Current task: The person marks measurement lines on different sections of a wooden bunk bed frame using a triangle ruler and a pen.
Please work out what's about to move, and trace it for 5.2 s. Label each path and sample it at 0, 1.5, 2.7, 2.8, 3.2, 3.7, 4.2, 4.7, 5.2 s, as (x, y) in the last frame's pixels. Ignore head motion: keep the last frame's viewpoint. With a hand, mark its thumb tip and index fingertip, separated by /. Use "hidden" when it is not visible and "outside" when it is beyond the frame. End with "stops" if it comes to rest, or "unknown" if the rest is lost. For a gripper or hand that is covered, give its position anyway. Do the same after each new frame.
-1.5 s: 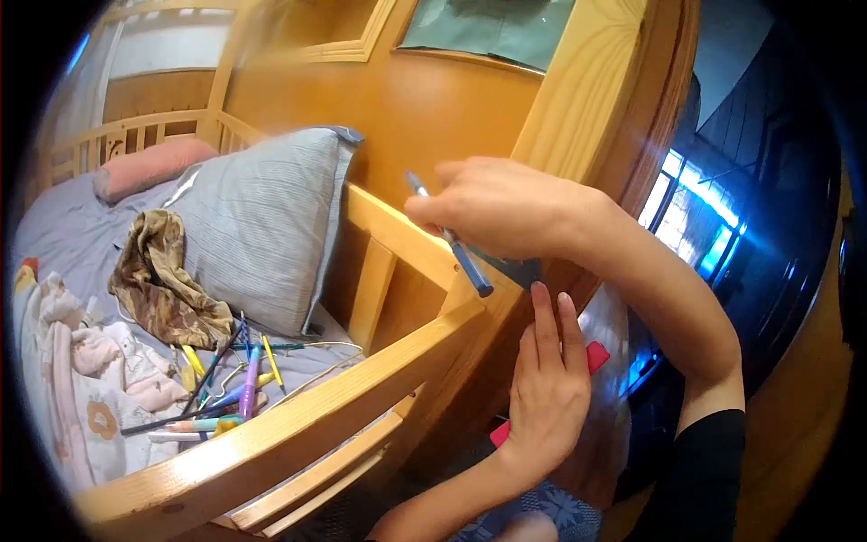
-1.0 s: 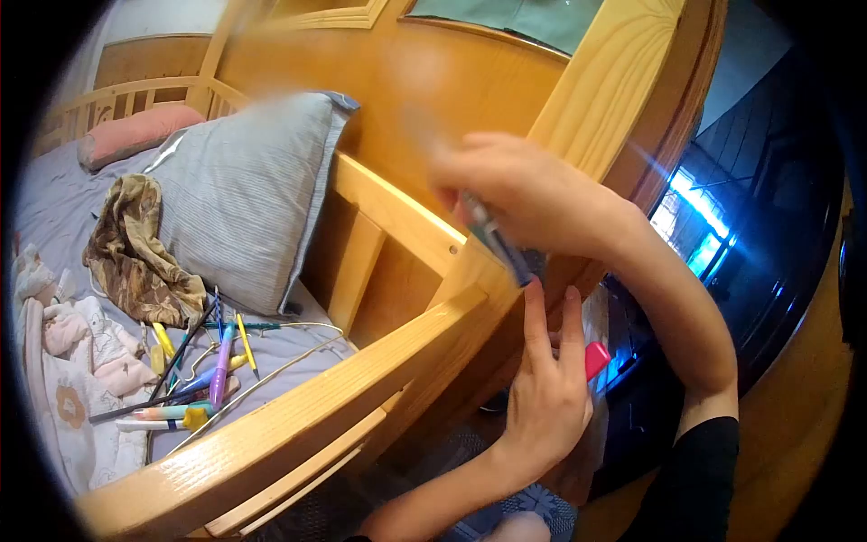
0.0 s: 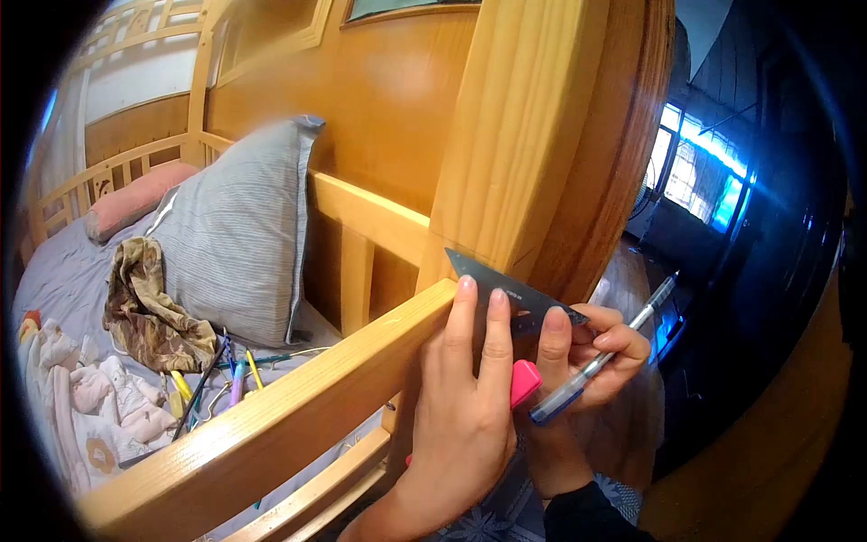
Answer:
blue and grey pen: (610, 351) (660, 313) (558, 184) (556, 182) (547, 184) (513, 187) (515, 185) (507, 209) (504, 212)
blue triangle ruler: (518, 301) (516, 294) (499, 283) (495, 284) (488, 279) (483, 274) (483, 272) (478, 274) (476, 276)
pink folding ruler: (508, 393) (480, 406) (464, 412) (461, 412) (459, 405) stops
left hand: (497, 370)/(497, 293) (485, 368)/(507, 287) (504, 360)/(487, 279) (486, 353)/(483, 279) (483, 346)/(475, 273) stops
right hand: (547, 316)/(600, 330) (700, 395)/(639, 235) (467, 192)/(480, 198) (469, 190)/(481, 193) (469, 197)/(475, 198) (424, 200)/(434, 194) (431, 196)/(437, 195) (437, 220)/(446, 219) (433, 223)/(443, 220)

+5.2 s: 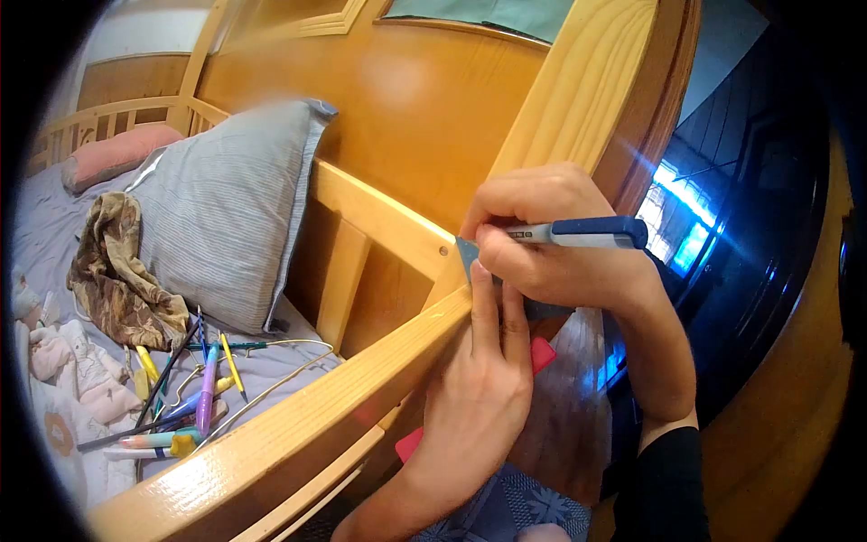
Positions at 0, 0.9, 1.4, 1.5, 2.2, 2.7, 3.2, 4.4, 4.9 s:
blue and grey pen: (549, 233) (563, 237) (599, 231) (592, 237) (580, 229) (548, 240) (567, 227) (693, 378) (619, 396)
blue triangle ruler: (500, 285) (499, 283) (502, 281) (501, 280) (503, 282) (500, 286) (501, 283) (518, 311) (525, 316)
pink folding ruler: (477, 398) (477, 400) (477, 399) (477, 399) (476, 401) (475, 402) (474, 402) (493, 415) (508, 414)
left hand: (500, 351)/(501, 277) (498, 352)/(501, 277) (499, 349)/(503, 277) (498, 353)/(502, 279) (498, 352)/(503, 278) (499, 351)/(500, 275) (498, 353)/(502, 278) (499, 363)/(511, 305) (515, 360)/(517, 304)
right hand: (489, 232)/(491, 231) (502, 237)/(509, 239) (545, 247)/(549, 250) (538, 243)/(545, 249) (514, 231)/(520, 234) (492, 234)/(496, 235) (501, 234)/(515, 236) (706, 378)/(699, 339) (623, 374)/(619, 340)

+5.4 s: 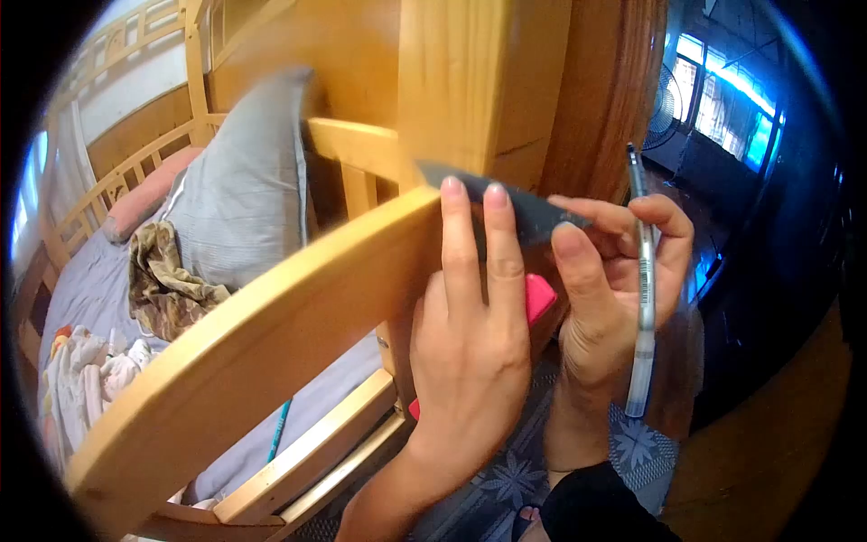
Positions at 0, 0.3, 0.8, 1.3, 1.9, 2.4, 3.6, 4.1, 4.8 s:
blue and grey pen: (646, 278) (693, 325) (608, 238) (593, 223) (627, 256) (622, 248) (617, 298) (618, 285) (660, 314)
blue triangle ruler: (515, 210) (567, 214) (488, 207) (477, 206) (450, 220) (445, 219) (485, 216) (547, 207) (611, 242)
pink folding ruler: (508, 325) (528, 342) (484, 352) (487, 330) (475, 338) (473, 340) (459, 351) (453, 376) (481, 446)
left hand: (508, 284)/(488, 192) (499, 307)/(532, 221) (496, 316)/(510, 237) (500, 300)/(500, 219) (493, 303)/(495, 233) (496, 306)/(497, 231) (498, 303)/(501, 232) (524, 337)/(536, 250) (551, 409)/(541, 393)
right hand: (563, 227)/(636, 194) (643, 225)/(710, 235) (552, 187)/(599, 176) (546, 176)/(584, 163) (571, 214)/(565, 190) (561, 201)/(553, 184) (621, 230)/(617, 199) (593, 223)/(608, 218) (651, 235)/(670, 234)

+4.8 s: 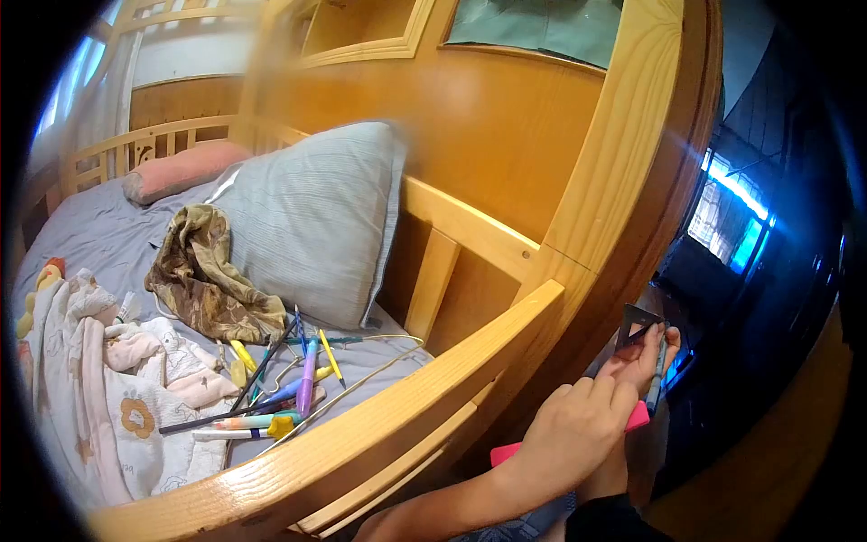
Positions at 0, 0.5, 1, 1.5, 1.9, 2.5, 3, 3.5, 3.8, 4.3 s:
blue and grey pen: (658, 370) (671, 376) (679, 382) (678, 383) (678, 384) (693, 397) (699, 399) (703, 389) (700, 384) (693, 377)
blue triangle ruler: (634, 327) (649, 331) (656, 337) (654, 339) (655, 340) (675, 350) (680, 354) (682, 348) (683, 340) (680, 335)
pink folding ruler: (572, 436) (584, 452) (587, 459) (586, 460) (585, 458) (586, 444) (594, 434) (570, 425) (555, 426) (556, 397)
left hand: (614, 409)/(613, 398) (624, 432)/(632, 417) (628, 441)/(638, 423) (631, 443)/(640, 421) (626, 443)/(633, 424) (604, 435)/(614, 416) (592, 441)/(604, 419) (579, 419)/(587, 411) (565, 400)/(571, 393) (561, 372)/(551, 365)
right hand: (658, 324)/(668, 324) (674, 331)/(685, 330) (683, 338)/(694, 333) (683, 339)/(693, 335) (683, 339)/(695, 335) (707, 349)/(713, 343) (715, 351)/(719, 349) (712, 350)/(720, 350) (710, 343)/(718, 350) (702, 340)/(707, 344)

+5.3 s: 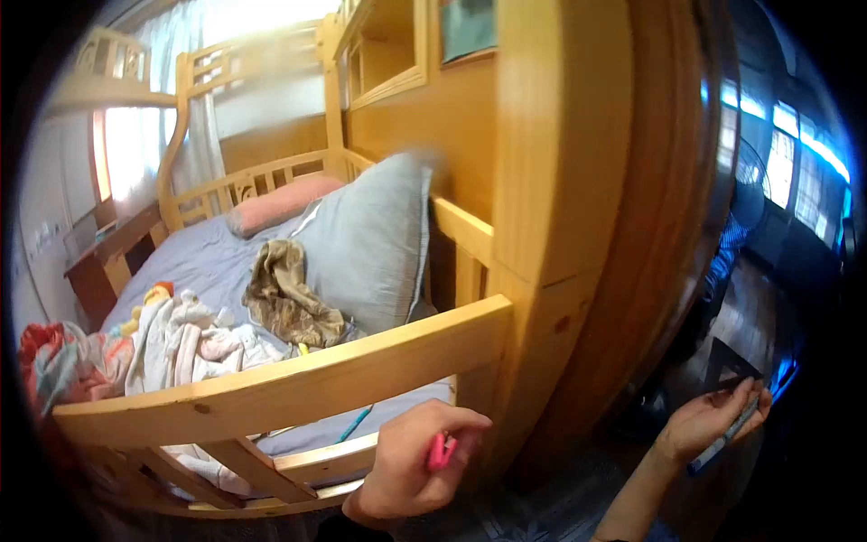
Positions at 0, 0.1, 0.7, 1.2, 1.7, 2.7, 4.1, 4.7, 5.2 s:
blue and grey pen: (732, 431) (725, 434) (729, 388) hidden hidden hidden hidden hidden hidden
blue triangle ruler: (729, 367) (723, 369) (704, 495) outside hidden hidden hidden hidden hidden
pink folding ruler: (440, 453) (435, 464) (630, 490) hidden hidden hidden hidden hidden hidden
left hand: (466, 432)/(475, 415) (460, 443)/(473, 432) (655, 509)/(642, 524) unknown
right hand: (754, 383)/(761, 375) (750, 386)/(760, 376) (725, 344)/(733, 346) unknown

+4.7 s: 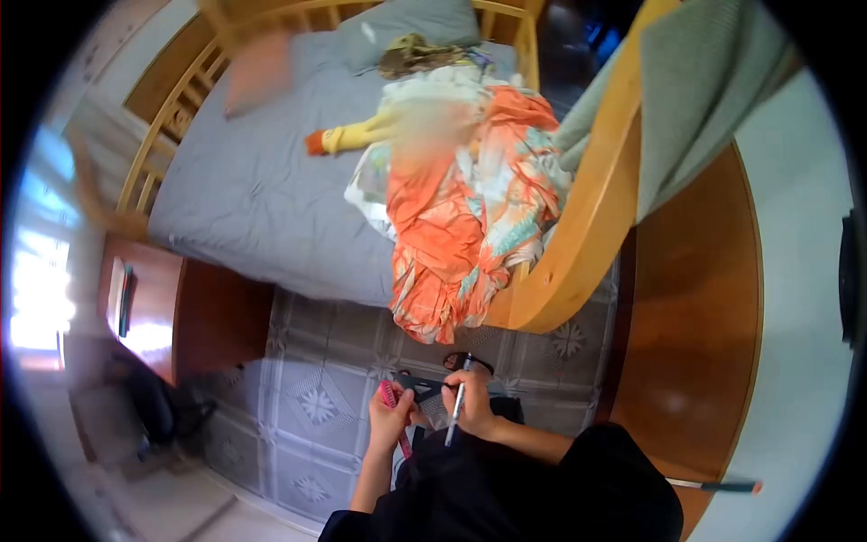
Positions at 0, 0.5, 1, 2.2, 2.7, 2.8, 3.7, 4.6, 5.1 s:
blue and grey pen: (457, 404) (469, 453) (544, 442) (601, 375) (643, 263) (649, 229) (609, 57) (547, 22) (544, 20)
blue triangle ruler: (420, 388) (453, 421) (528, 426) (592, 357) (635, 247) (641, 214) (593, 48) (541, 19) (538, 19)
pink folding ruler: (396, 417) (418, 433) (506, 446) (578, 372) (627, 262) (637, 229) (597, 56) (550, 64) (558, 90)
left hand: (410, 387)/(405, 389) (446, 415)/(439, 414) (523, 427)/(517, 431) (588, 356)/(584, 359) (630, 247)/(627, 250) (639, 213)/(636, 216) (593, 49)/(593, 52) (554, 61)/(553, 59) (561, 87)/(561, 85)
right hand: (443, 387)/(452, 376) (472, 430)/(483, 428) (545, 423)/(552, 424) (597, 362)/(603, 363) (637, 253)/(644, 254) (643, 218)/(649, 218) (599, 51)/(600, 51) (545, 18)/(544, 16) (538, 17)/(540, 15)

